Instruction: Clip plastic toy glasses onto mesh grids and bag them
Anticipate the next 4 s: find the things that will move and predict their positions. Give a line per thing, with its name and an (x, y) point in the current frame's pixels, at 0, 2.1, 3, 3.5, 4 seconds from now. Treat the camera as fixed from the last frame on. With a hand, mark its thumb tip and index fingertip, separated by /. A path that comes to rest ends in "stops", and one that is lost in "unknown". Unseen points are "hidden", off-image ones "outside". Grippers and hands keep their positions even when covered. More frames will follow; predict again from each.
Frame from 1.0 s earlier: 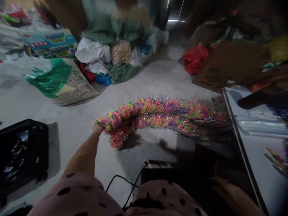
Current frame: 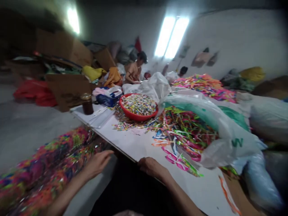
black square mesh grid: hidden (206, 192) (147, 156) (148, 157) (151, 156)
black mesh grid with orange bits: hidden (218, 188) (220, 180) stops
green toy glasses: hidden hidden (187, 121) (158, 137) (147, 132)
left hand: (119, 155)/(122, 153) (210, 191)/(208, 186) (146, 155)/(141, 147) (152, 167)/(151, 161) (150, 164)/(151, 158)
right hand: (142, 169)/(137, 167) (233, 202)/(225, 197) (187, 130)/(187, 130) (151, 147)/(150, 148) (169, 142)/(166, 140)

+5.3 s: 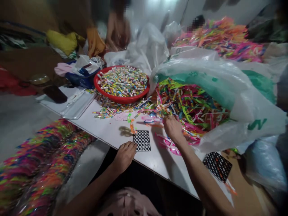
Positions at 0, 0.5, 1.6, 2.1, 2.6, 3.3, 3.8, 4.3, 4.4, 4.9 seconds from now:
pink toy glasses: (155, 122) (147, 135) (128, 131) stops
small pink and yellow plastic piece: hidden hidden hidden (160, 156) (162, 161) (275, 182) hidden hidden hidden hidden
pink toy glasses: (165, 139) (165, 139) (165, 139) (165, 139) (165, 139) (165, 139) (165, 139) (165, 139) (165, 139) (165, 109)
left hand: (135, 150)/(137, 144) (135, 150)/(137, 145) (136, 149)/(139, 143) (159, 160)/(163, 158) (162, 165)/(160, 165) (173, 174)/(174, 168) (128, 164)/(130, 159) (126, 153)/(128, 150) (122, 145)/(123, 142) (137, 113)/(136, 110)
right hand: (166, 120)/(164, 120) (137, 137)/(136, 137) (162, 121)/(160, 120) (164, 159)/(164, 153) (167, 166)/(164, 161) (267, 181)/(266, 177) (247, 175)/(250, 173) (179, 145)/(175, 145) (181, 143)/(178, 143) (172, 128)/(174, 129)

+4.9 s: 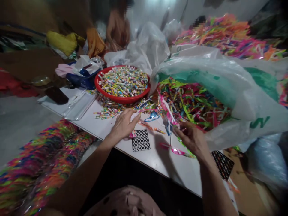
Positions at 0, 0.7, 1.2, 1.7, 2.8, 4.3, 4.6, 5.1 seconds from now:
pink toy glasses: (166, 111) (131, 137) (133, 136) (133, 136) (133, 136) hidden hidden hidden
orange toy glasses: (152, 128) (152, 128) (153, 124) (126, 141) (129, 140) stops
pink toy glasses: (173, 149) (173, 149) (173, 149) (173, 149) (162, 138) hidden (162, 147) (162, 147)
blue and white toy glasses: (169, 126) (169, 126) (169, 126) (169, 126) (169, 126) (155, 131) (152, 147) (144, 149)
left hand: (139, 116)/(138, 112) (137, 114)/(136, 112) (137, 117)/(136, 112) (136, 114)/(137, 113) (130, 148)/(129, 146) (143, 116)/(139, 115) stops
right hand: (174, 130)/(176, 131) (135, 142)/(133, 142) (144, 140)/(143, 142) (134, 145)/(132, 144) (149, 146)/(149, 143) (151, 141)/(152, 142) (148, 150)/(146, 149) (137, 151)/(135, 148)

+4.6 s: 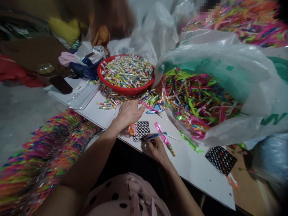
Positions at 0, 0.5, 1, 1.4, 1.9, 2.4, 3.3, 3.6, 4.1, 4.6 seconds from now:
pink toy glasses: (164, 138) (164, 138) (164, 138) (164, 138) (164, 138) (164, 138) (146, 123) (136, 131) (145, 121) (145, 121)
blue and white toy glasses: (154, 136) (145, 137) (132, 136) stops
pink toy glasses: (151, 108) (151, 108) (151, 108) (160, 103) (137, 128) (140, 127) stops
thin clear plastic piece: (173, 138) (173, 138) (173, 138) (173, 138) (173, 138) (173, 138) (173, 138) (173, 138) (154, 117) (150, 117)
left hand: (145, 105)/(141, 104) (144, 106)/(140, 105) (145, 107)/(143, 104) (144, 99)/(141, 102) (152, 109)/(147, 104) (147, 107)/(145, 103) (146, 106)/(145, 107) (147, 115)/(145, 105) (140, 111)/(143, 106) (144, 106)/(144, 105)
right hand: (149, 139)/(147, 138) (139, 140)/(137, 137) (150, 123)/(149, 120) (149, 119)/(149, 119) (140, 124)/(141, 122) (141, 125)/(141, 125) (141, 129)/(139, 128) (140, 129)/(138, 126) (157, 122)/(155, 119) (147, 121)/(144, 120)

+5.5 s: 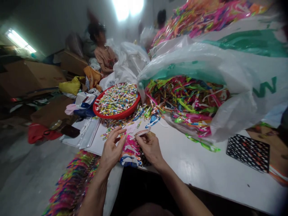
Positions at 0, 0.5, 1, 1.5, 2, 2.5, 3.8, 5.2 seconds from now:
pink toy glasses: hidden hidden (148, 101) (148, 101) (148, 101) (146, 105) (145, 149) (115, 144)
left hand: (126, 135)/(127, 131) (131, 135)/(133, 128) (129, 134)/(134, 130) (130, 137)/(137, 134) (129, 138)/(134, 126) (128, 140)/(134, 130) (130, 138)/(135, 130) (124, 135)/(130, 131)
right hand: (137, 136)/(136, 137) (137, 143)/(134, 145) (139, 144)/(137, 144) (142, 140)/(140, 137) (159, 109)/(160, 108) (153, 111)/(156, 110) (150, 150)/(150, 148) (151, 130)/(154, 125)

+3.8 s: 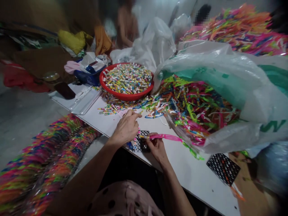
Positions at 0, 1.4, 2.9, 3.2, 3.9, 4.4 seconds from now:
pink toy glasses: (164, 137) (132, 122) (132, 122) (132, 122) hidden hidden
orange toy glasses: hidden (157, 113) (154, 130) (144, 137) (130, 130) (130, 130)
green toy glasses: hidden hidden (144, 110) (144, 110) (144, 110) (156, 138)
left hand: (136, 121)/(142, 116) (130, 117)/(136, 115) (129, 114)/(134, 112) (130, 113)/(135, 113) (130, 110)/(133, 115) (130, 110)/(132, 114)
right hand: (147, 139)/(147, 137) (152, 122)/(155, 118) (143, 136)/(142, 135) (136, 141)/(134, 139) (158, 108)/(156, 109) (139, 141)/(138, 140)

